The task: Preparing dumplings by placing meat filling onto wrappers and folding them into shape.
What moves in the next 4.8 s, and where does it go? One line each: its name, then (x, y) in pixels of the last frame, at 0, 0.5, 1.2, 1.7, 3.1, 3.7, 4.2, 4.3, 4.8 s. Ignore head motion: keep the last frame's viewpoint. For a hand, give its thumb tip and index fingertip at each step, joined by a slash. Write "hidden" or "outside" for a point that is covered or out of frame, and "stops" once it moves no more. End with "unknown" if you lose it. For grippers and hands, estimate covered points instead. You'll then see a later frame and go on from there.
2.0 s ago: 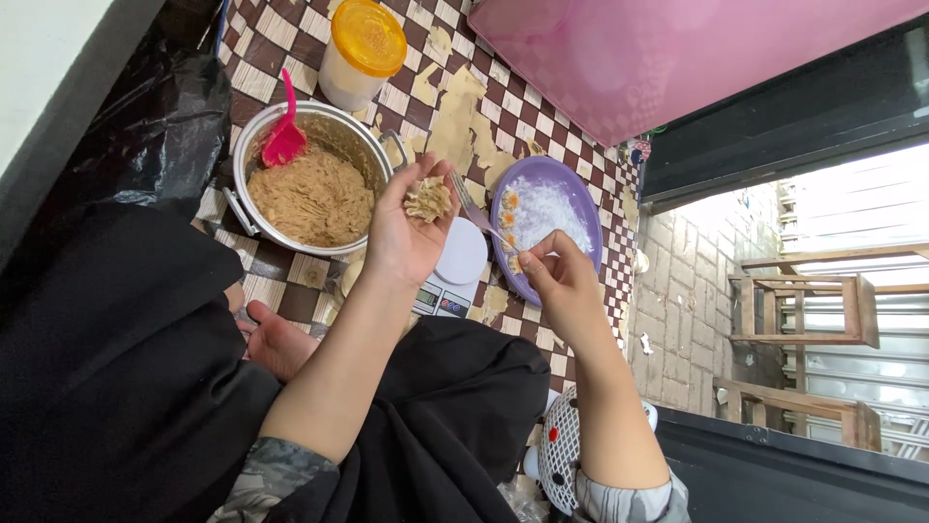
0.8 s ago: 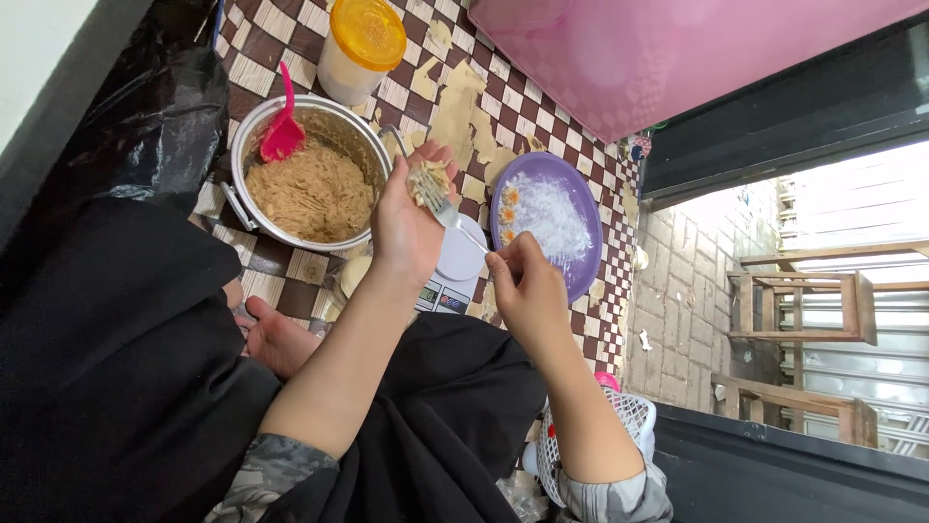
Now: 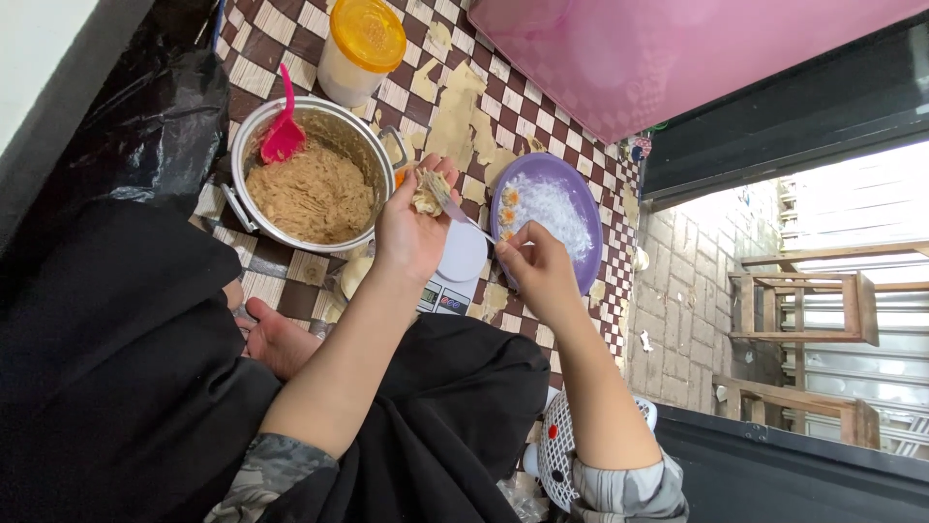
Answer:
metal fork: (467, 219) (483, 214) (470, 217) (478, 216) (486, 209) (482, 213) (480, 209) (480, 210) (502, 204)
left hand: (405, 169)/(430, 154) (409, 171)/(418, 157) (397, 171)/(423, 156) (394, 171)/(422, 157) (407, 175)/(432, 158) (381, 169)/(422, 152) (378, 169)/(426, 152) (381, 169)/(426, 154) (401, 167)/(414, 160)
right hand: (501, 249)/(507, 252) (520, 245)/(526, 249) (506, 246)/(515, 248) (504, 248)/(515, 249) (509, 239)/(520, 245) (507, 245)/(517, 248) (506, 239)/(516, 244) (506, 237)/(517, 242) (525, 237)/(532, 241)

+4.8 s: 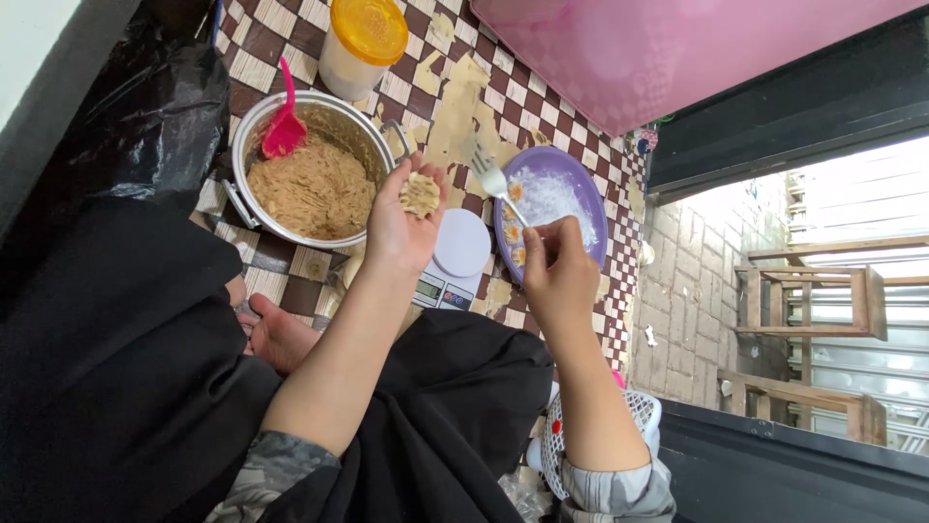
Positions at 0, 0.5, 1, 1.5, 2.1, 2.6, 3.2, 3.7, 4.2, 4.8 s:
metal fork: (507, 199) (488, 207) (492, 210) (474, 216) (469, 224) (474, 217) (490, 208) (507, 197) (475, 206) (474, 211)
left hand: (404, 161)/(417, 154) (404, 165)/(423, 154) (391, 157)/(423, 147) (375, 156)/(418, 139) (406, 156)/(429, 143) (409, 163)/(408, 151) (402, 167)/(414, 152) stops
right hand: (529, 233)/(537, 237) (515, 239)/(527, 241) (516, 244)/(526, 248) (500, 244)/(510, 252) (494, 245)/(498, 252) (506, 245)/(510, 249) (517, 234)/(528, 237) (534, 226)/(545, 230) (503, 232)/(514, 233) (502, 233)/(513, 237)

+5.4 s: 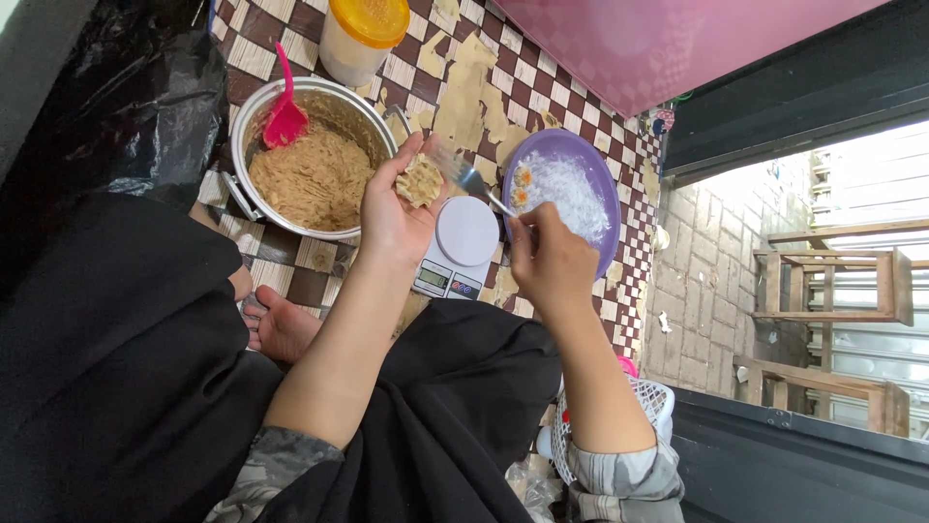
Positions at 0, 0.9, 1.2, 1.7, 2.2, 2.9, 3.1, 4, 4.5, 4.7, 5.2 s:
open dumpling with meat filling: (420, 182) (419, 176) (307, 119) (485, 219) (562, 311) (557, 320) (535, 314) (552, 310) (559, 304) (566, 306) (569, 303)
metal fork: (486, 195) (534, 187) (378, 212) (330, 206) stops
left hand: (404, 153)/(415, 131) (406, 149)/(420, 136) (278, 105)/(290, 69) (477, 186)/(509, 171) (559, 283)/(571, 278) (557, 295)/(559, 296) (551, 291)/(550, 288) (544, 283)/(555, 284) (549, 282)/(558, 279) (549, 288)/(562, 279) (546, 290)/(559, 273)
right hand: (514, 221)/(527, 224) (558, 223)/(564, 226) (407, 231)/(401, 224) (538, 247)/(544, 229) (588, 316)/(597, 312) (582, 320)/(589, 315) (606, 319)/(609, 314) (572, 318)/(580, 319) (574, 319)/(581, 318) (584, 314)/(591, 313) (587, 316)/(595, 319)

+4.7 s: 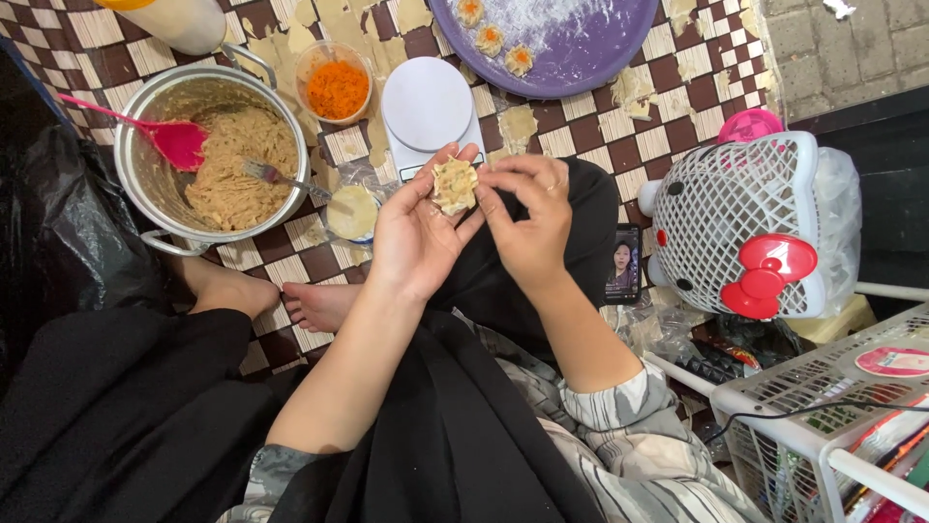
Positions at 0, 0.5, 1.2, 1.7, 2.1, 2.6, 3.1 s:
open dumpling with meat filling: (454, 185) (456, 179) (454, 185) (435, 181) (422, 183) (331, 150) (240, 135)
left hand: (426, 174)/(449, 145) (425, 178)/(438, 142) (428, 177)/(445, 146) (407, 161)/(426, 152) (388, 160)/(418, 135) (305, 135)/(306, 111) (207, 137)/(215, 105)
right hand: (474, 184)/(480, 179) (475, 187)/(486, 185) (465, 195)/(476, 189) (481, 193)/(475, 168) (444, 214)/(436, 167) (435, 147)/(425, 119) (339, 101)/(329, 93)

